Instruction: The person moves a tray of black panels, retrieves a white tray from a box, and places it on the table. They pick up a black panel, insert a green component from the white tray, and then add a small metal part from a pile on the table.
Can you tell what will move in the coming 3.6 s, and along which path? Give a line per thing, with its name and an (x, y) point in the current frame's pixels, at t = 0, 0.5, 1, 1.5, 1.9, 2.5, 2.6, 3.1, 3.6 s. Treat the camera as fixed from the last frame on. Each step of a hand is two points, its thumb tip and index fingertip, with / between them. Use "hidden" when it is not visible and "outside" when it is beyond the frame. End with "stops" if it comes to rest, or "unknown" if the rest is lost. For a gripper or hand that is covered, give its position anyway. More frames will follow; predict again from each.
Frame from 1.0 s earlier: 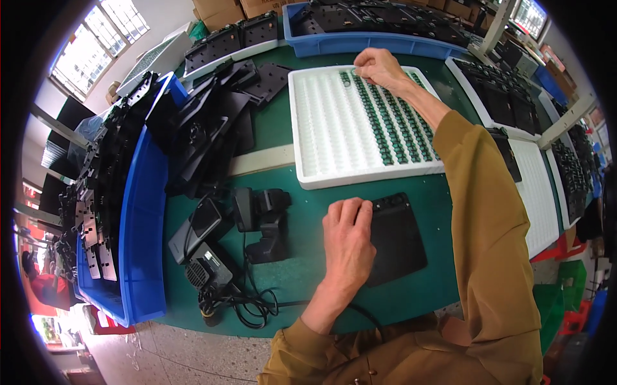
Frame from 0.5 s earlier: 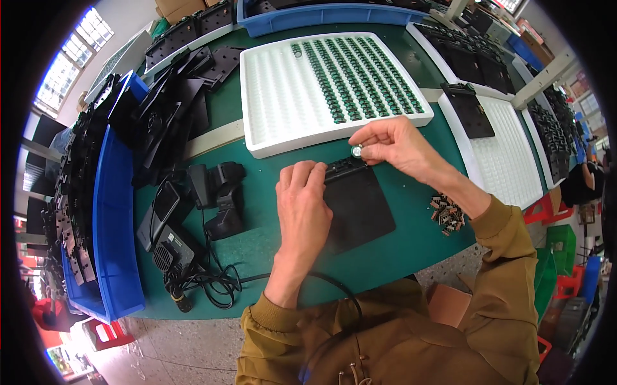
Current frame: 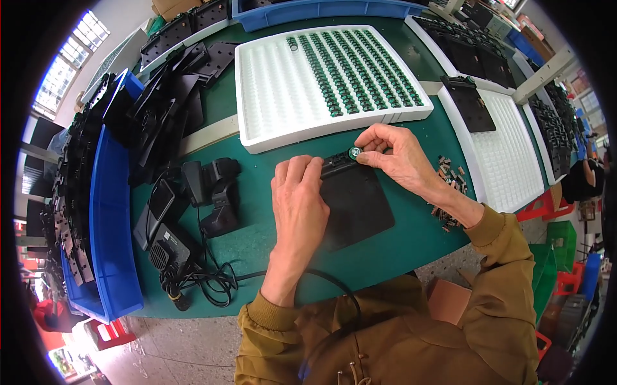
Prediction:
right hand: (363, 157)/(360, 148) (367, 155)/(355, 143) (363, 158)/(356, 148) (360, 155)/(353, 147) (409, 141)/(401, 129) (443, 163)/(438, 150) (439, 161)/(434, 149) (451, 190)/(452, 185) (434, 163)/(435, 156)

